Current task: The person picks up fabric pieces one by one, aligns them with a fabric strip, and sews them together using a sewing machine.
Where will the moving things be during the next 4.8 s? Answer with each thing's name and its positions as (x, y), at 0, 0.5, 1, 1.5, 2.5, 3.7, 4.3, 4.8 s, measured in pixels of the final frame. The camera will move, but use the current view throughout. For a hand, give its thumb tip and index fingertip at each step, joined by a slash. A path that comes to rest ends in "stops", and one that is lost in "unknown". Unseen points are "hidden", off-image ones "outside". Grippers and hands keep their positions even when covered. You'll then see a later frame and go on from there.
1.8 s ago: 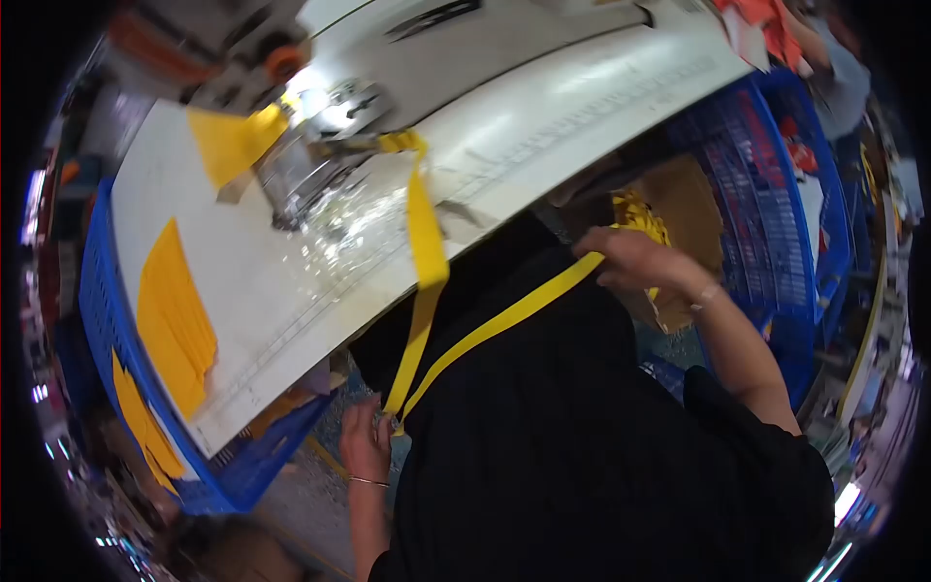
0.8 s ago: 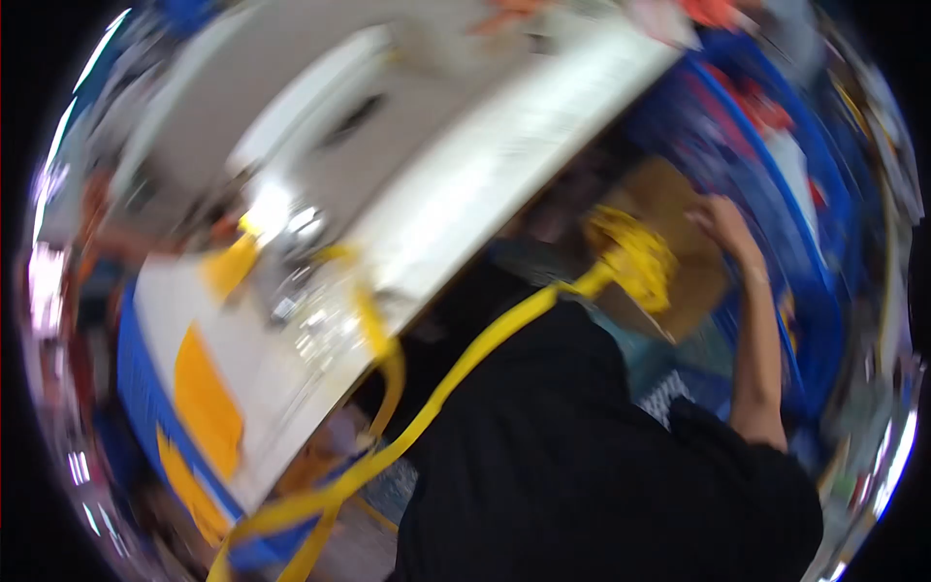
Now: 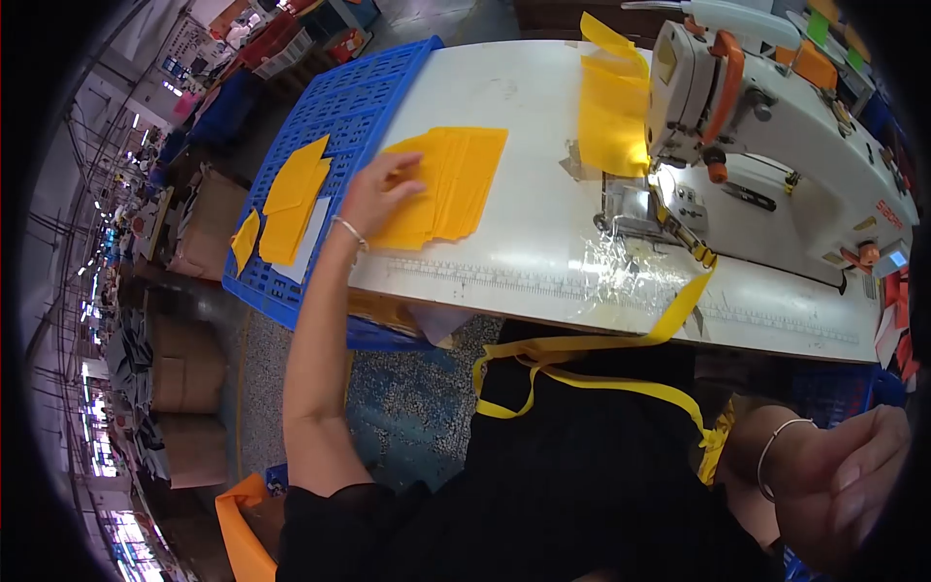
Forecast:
yellow binding strip: (681, 308) (681, 308) (728, 287) (736, 291) (749, 301) (747, 298) stops
yellow mesh fabric piece: (400, 196) (411, 171) (594, 240) (608, 241) (613, 223) (611, 166) (613, 136) (613, 127)
left hand: (413, 182)/(417, 169) (418, 150)/(418, 147) (622, 241)/(630, 200) (638, 244)/(643, 196) (649, 229)/(646, 194) (642, 227)/(646, 200) (645, 221)/(644, 187) (424, 167)/(426, 159)
right hand: (850, 467)/(838, 478) (728, 285)/(746, 242) (734, 304)/(723, 278) (749, 308)/(739, 321) (780, 333)/(767, 352) (779, 330)/(769, 343) (773, 328)/(770, 334) (767, 325)/(768, 330)

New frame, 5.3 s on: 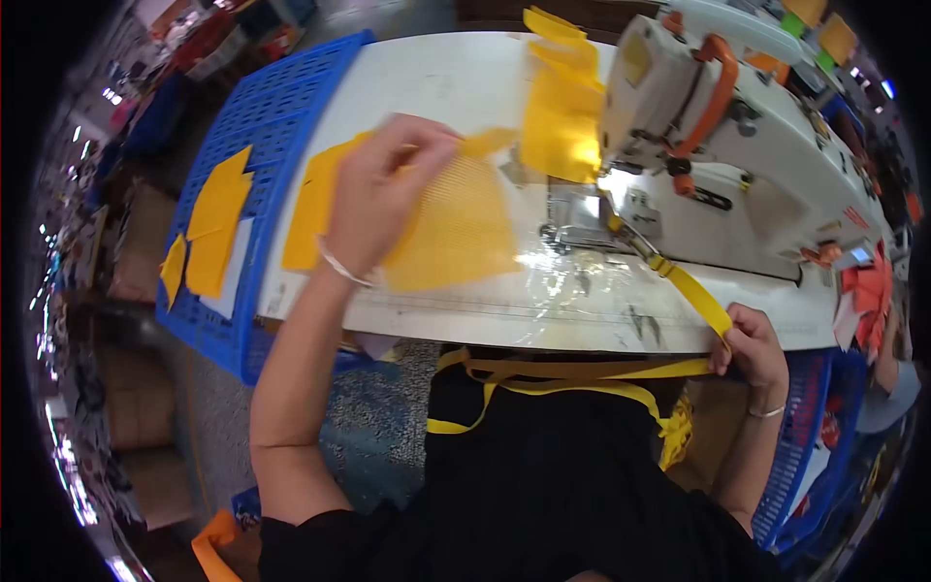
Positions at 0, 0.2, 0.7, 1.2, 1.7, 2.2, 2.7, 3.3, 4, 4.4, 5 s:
yellow mesh fabric piece: (448, 221) (544, 259) (553, 261) (551, 256) (553, 224) (553, 188) (554, 155) (566, 129) (550, 70) stops
yellow mesh fabric piece: hidden hidden hidden hidden hidden hidden hidden hidden (357, 204) (549, 263) (555, 256)
left hand: (443, 152)/(445, 151) (574, 228)/(579, 208) (585, 246)/(592, 200) (593, 236)/(593, 196) (592, 237)/(599, 210) (597, 245)/(601, 214) (593, 233)/(599, 203) (573, 232)/(576, 193) (366, 164)/(366, 161) (584, 251)/(585, 221) (595, 250)/(597, 207)
right hand: (724, 329)/(726, 335) (725, 331)/(726, 336) (725, 333)/(726, 337) (734, 319)/(727, 335) (745, 319)/(732, 340) (745, 319)/(733, 340) (740, 321)/(731, 340) (735, 322)/(731, 338) (728, 326)/(727, 335) stops

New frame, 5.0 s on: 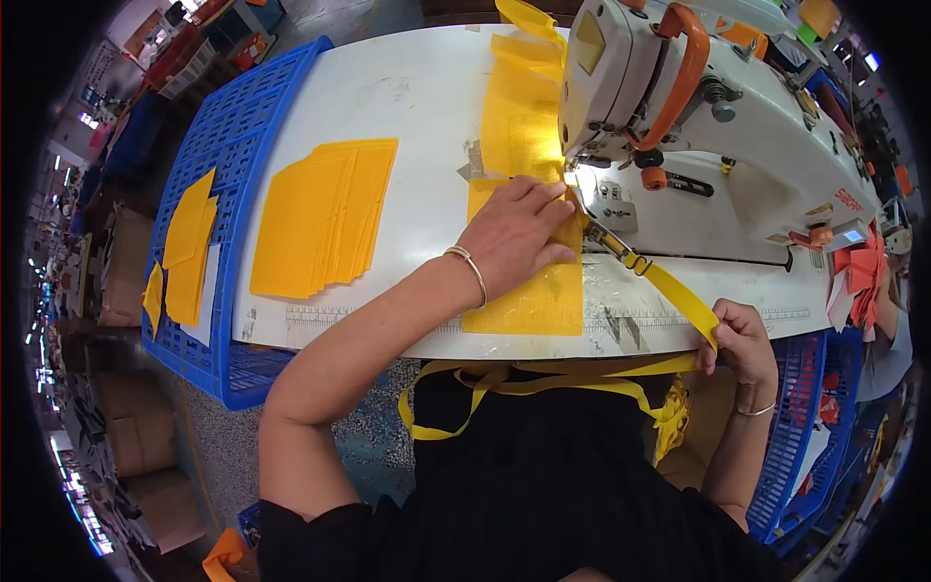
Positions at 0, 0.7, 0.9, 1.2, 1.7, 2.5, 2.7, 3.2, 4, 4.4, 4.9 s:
yellow mesh fabric piece: (524, 259) (525, 238) (527, 229) (525, 204) (521, 169) (519, 134) (517, 130) (518, 120) stops
yellow mesh fabric piece: hidden hidden hidden hidden hidden hidden hidden (298, 235) (516, 270) (527, 255) (529, 249)
left hand: (564, 251)/(564, 205) (572, 246)/(564, 208) (572, 247)/(570, 208) (569, 245)/(567, 213) (565, 240)/(566, 212) (564, 226)/(560, 192) (546, 232)/(549, 187) (306, 211)/(306, 207) (552, 254)/(557, 205) (558, 238)/(560, 192) (565, 233)/(561, 193)
right hand: (713, 324)/(711, 334) (727, 316)/(717, 339) (729, 314)/(718, 339) (728, 314)/(718, 339) (729, 317)/(719, 341) (724, 320)/(719, 339) stops

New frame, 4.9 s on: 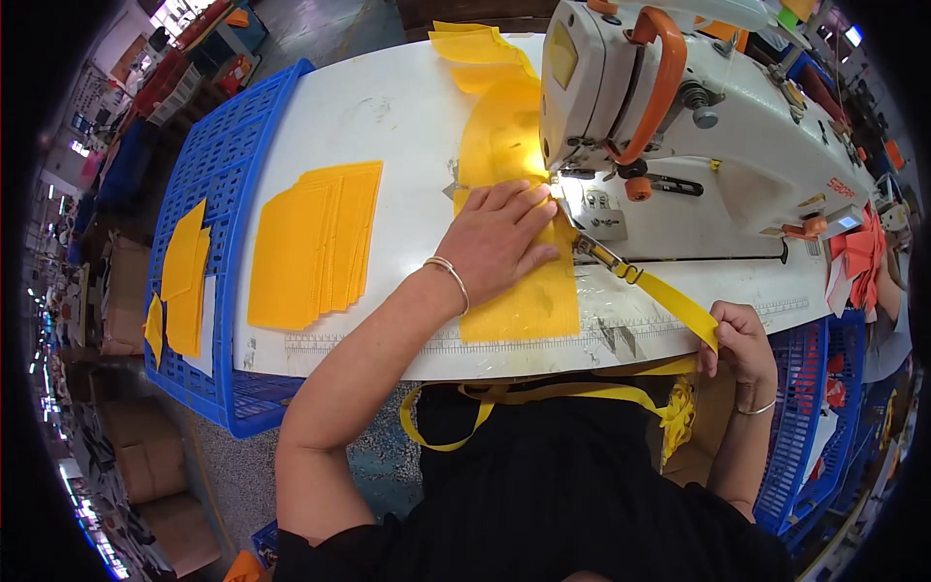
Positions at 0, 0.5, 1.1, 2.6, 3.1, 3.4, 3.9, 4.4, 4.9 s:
yellow binding strip: (679, 306) (679, 305) (679, 306) (639, 323) stops
yellow mesh fabric piece: (487, 73) (487, 73) (487, 73) (487, 73) (487, 73) (487, 73) (436, 28) hidden hidden
yellow mesh fabric piece: (503, 134) (503, 134) (503, 134) (475, 56) (483, 63) (442, 64) (426, 69) (435, 53) (451, 64)
yellow mesh fabric piece: (518, 266) (514, 221) (499, 173) (517, 156) (520, 148) (508, 147) (505, 152) (510, 146) (500, 157)
left hand: (553, 248)/(547, 207) (553, 249)/(552, 217) (548, 248)/(550, 219) (499, 110)/(491, 95) (501, 106)/(492, 86) (481, 91)/(475, 85) (462, 99)/(460, 89) (474, 97)/(459, 74) (291, 207)/(295, 189)
right hand: (714, 324)/(708, 340) (716, 323)/(710, 341) (715, 327)/(710, 343) (638, 77)/(616, 73) (524, 69)/(528, 65) (492, 70)/(494, 71) (512, 64)/(498, 64) (675, 205)/(663, 193) (789, 390)/(791, 372)

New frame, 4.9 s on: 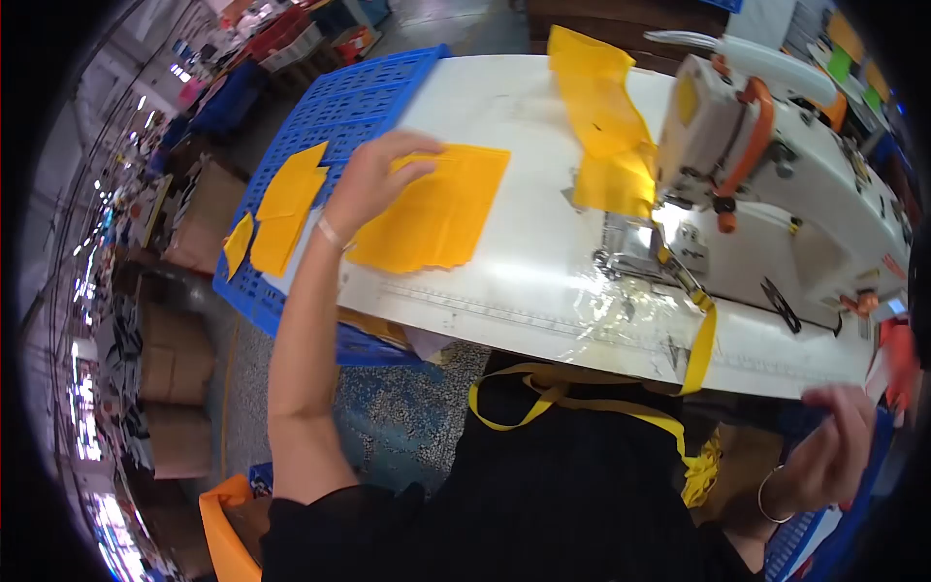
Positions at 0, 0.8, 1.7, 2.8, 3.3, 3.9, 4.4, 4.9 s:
yellow mesh fabric piece: (594, 84) (589, 65) (520, 70) (504, 84) (496, 88) (584, 52) stops
yellow mesh fabric piece: (615, 178) (615, 178) (550, 160) (536, 212) (539, 215) (624, 155) stops
yellow mesh fabric piece: hidden hidden hidden hidden hidden hidden (402, 217) (374, 198)
left hand: (430, 165)/(437, 151) (619, 118)/(637, 115) (504, 101)/(504, 105) (519, 158)/(511, 162) (508, 163)/(506, 164) (440, 102)/(446, 97) (412, 198)/(412, 191) (376, 174)/(386, 167)
right hand: (817, 413)/(821, 395) (708, 408)/(721, 395) (594, 157)/(590, 165) (586, 170)/(585, 180) (587, 174)/(587, 181) (679, 349)/(682, 323) (703, 328)/(720, 290) (692, 337)/(722, 289)

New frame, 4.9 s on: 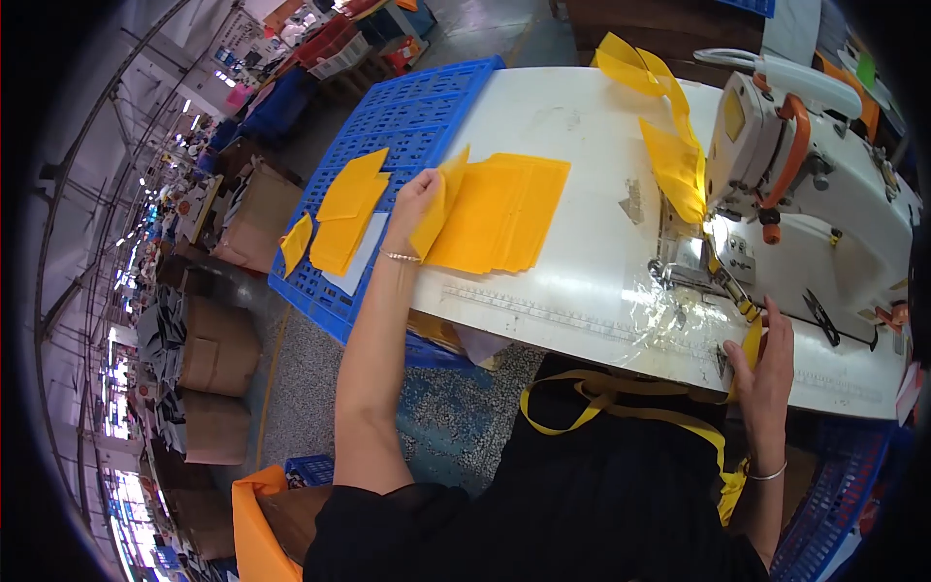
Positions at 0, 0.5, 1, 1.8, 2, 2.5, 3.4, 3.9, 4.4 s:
yellow binding strip: (751, 346) (754, 336) (772, 347) (779, 351) (779, 353) (779, 352) (779, 350) (775, 351) (777, 383)
yellow mesh fabric piece: (439, 204) (509, 206) (646, 295) (661, 289) (660, 285) (665, 268) (672, 205) (675, 181) (674, 177)
left hand: (441, 180)/(451, 175) (517, 175)/(523, 171) (683, 296)/(695, 254) (700, 286)/(703, 239) (699, 283)/(699, 238) (702, 282)/(701, 250) (694, 276)/(702, 256) (696, 267)/(705, 240) (698, 270)/(698, 236)
right hand: (738, 345)/(767, 299) (756, 352)/(759, 327) (781, 355)/(771, 363) (797, 348)/(781, 364) (799, 347)/(782, 365) (803, 347)/(792, 375) (806, 344)/(798, 374) (798, 350)/(795, 373) (789, 455)/(789, 455)

